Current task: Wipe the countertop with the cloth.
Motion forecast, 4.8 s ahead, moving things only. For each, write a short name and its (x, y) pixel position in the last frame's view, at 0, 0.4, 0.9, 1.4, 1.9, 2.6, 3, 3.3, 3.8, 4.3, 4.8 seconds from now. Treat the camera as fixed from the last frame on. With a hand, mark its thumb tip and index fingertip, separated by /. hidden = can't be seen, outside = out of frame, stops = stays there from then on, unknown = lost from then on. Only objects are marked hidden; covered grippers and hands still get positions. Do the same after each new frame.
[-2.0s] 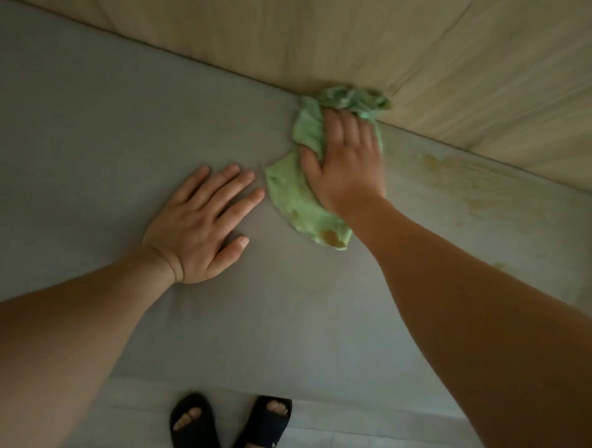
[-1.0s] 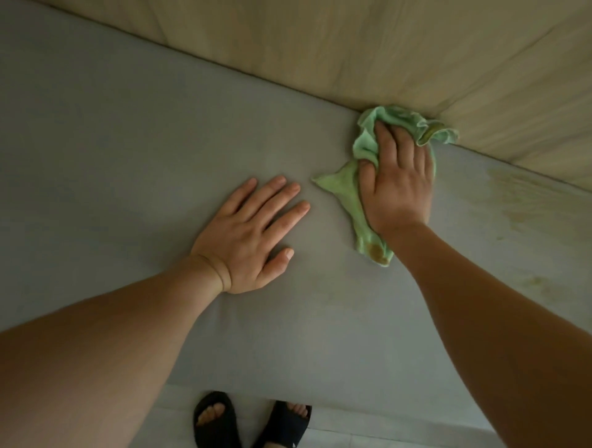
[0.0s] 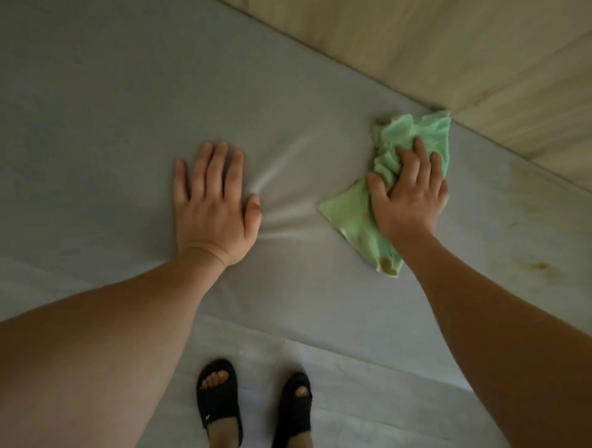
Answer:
green cloth: (388, 189) (318, 203) (424, 278) (527, 343) (573, 377) (589, 363) (570, 351) (590, 300) outside (561, 242) (581, 287)
left hand: (251, 195)/(229, 150) (252, 196)/(230, 151) (342, 246)/(328, 207) (480, 304)/(462, 267) (558, 361)/(553, 346) (548, 375)/(539, 352) (543, 335)/(536, 317) (495, 268)/(489, 236) (496, 247)/(462, 205) (497, 249)/(461, 205) (491, 236)/(464, 201)
right hand: (374, 177)/(403, 153) (294, 203)/(321, 163) (408, 275)/(431, 240) (507, 348)/(529, 315) outside outside outside outside outside outside outside

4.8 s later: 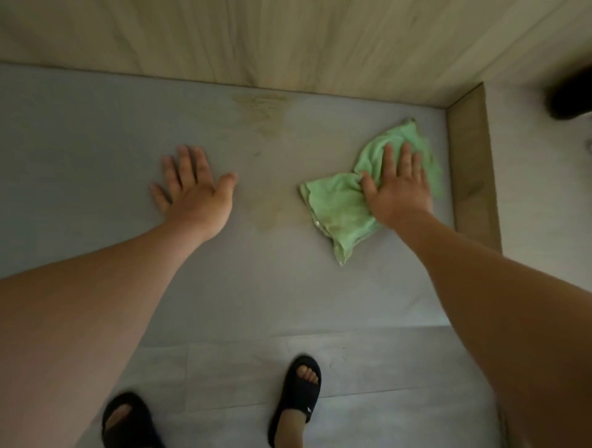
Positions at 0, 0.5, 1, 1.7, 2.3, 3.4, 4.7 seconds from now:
green cloth: (368, 189) (325, 267) (359, 206) (346, 270) (410, 293) (221, 203) (344, 145)
left hand: (226, 173)/(195, 149) (296, 273)/(293, 243) (283, 211)/(285, 196) (269, 301)/(271, 306) (283, 291)/(280, 295) (143, 244)/(119, 200) (243, 237)/(188, 163)
right hand: (364, 175)/(393, 147) (351, 234)/(350, 198) (430, 210)/(431, 198) (329, 241)/(373, 233) (397, 286)/(432, 267) (194, 208)/(197, 177) (333, 140)/(358, 117)

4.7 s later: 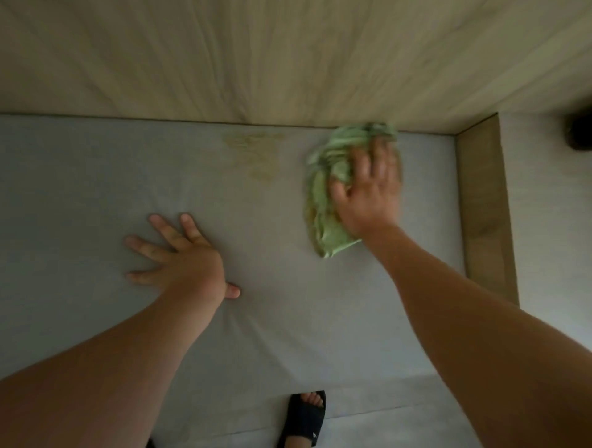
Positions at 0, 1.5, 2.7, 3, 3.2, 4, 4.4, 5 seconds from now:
green cloth: (347, 183) (265, 161) outside outside outside (271, 305) (243, 339) outside
left hand: (240, 287)/(177, 211) (140, 299)/(52, 229) outside outside outside (20, 421)/(26, 369) (98, 433)/(88, 391) outside
right hand: (335, 179)/(361, 151) (248, 143)/(295, 133) outside outside outside (244, 314)/(284, 277) (232, 371)/(245, 323) outside

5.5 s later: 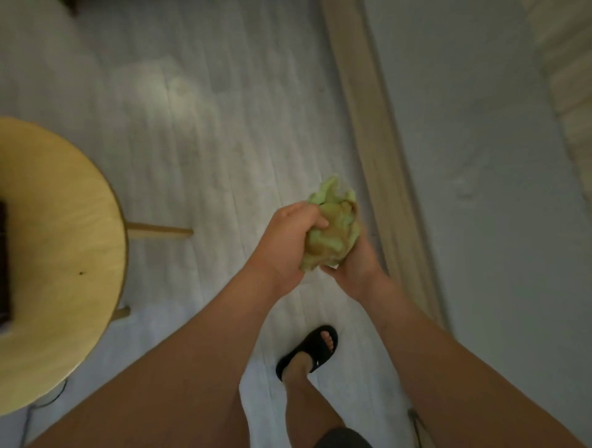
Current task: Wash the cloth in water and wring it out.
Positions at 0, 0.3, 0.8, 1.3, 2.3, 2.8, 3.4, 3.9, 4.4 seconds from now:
green cloth: (329, 226) (191, 208) outside outside outside outside outside outside outside
left hand: (330, 224)/(337, 223) (118, 168)/(155, 176) outside outside outside outside outside outside outside
right hand: (350, 214)/(322, 218) (238, 190)/(226, 190) outside outside outside outside outside outside outside

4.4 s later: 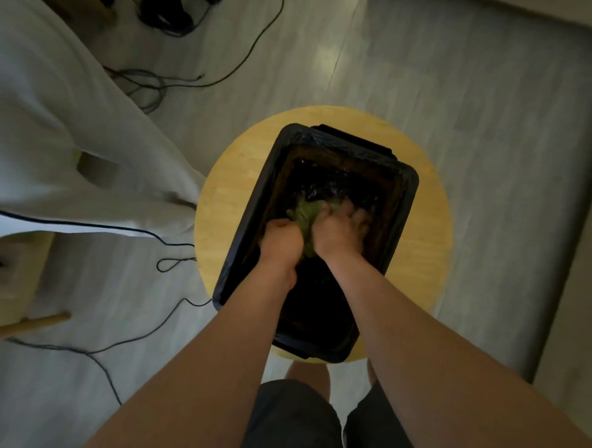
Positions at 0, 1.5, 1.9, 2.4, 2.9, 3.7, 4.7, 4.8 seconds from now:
green cloth: (307, 224) (300, 233) (307, 230) (301, 247) (303, 237) (314, 237) (305, 226) (301, 226)
left hand: (301, 225)/(308, 226) (304, 227)/(312, 231) (290, 231)/(304, 232) (297, 234)/(313, 231) (287, 225)/(304, 226) (291, 197)/(301, 224) (332, 216)/(336, 221) (329, 237)/(324, 228)
right hand: (328, 206)/(343, 204) (309, 216)/(302, 246) (320, 213)/(326, 217) (305, 208)/(312, 231) (305, 206)/(316, 225) (315, 205)/(309, 222) (311, 190)/(304, 200) (328, 203)/(304, 176)

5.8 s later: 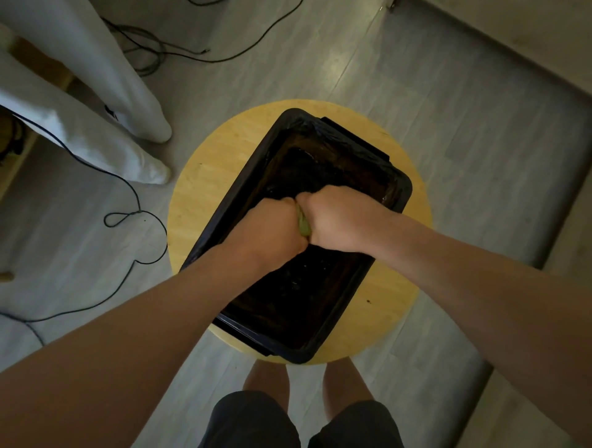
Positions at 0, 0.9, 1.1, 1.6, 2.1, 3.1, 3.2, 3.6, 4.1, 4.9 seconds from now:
green cloth: (302, 223) (309, 237) (303, 222) (309, 229) (307, 234) outside outside hidden hidden hidden
left hand: (296, 232)/(289, 231) (300, 240)/(294, 252) (298, 225)/(291, 233) (328, 275)/(308, 265) (299, 237)/(293, 251) outside outside unknown
right hand: (305, 223)/(306, 218) (317, 225)/(314, 227) (316, 217)/(312, 211) (320, 224)/(319, 211) (321, 229)/(324, 238) outside outside unknown

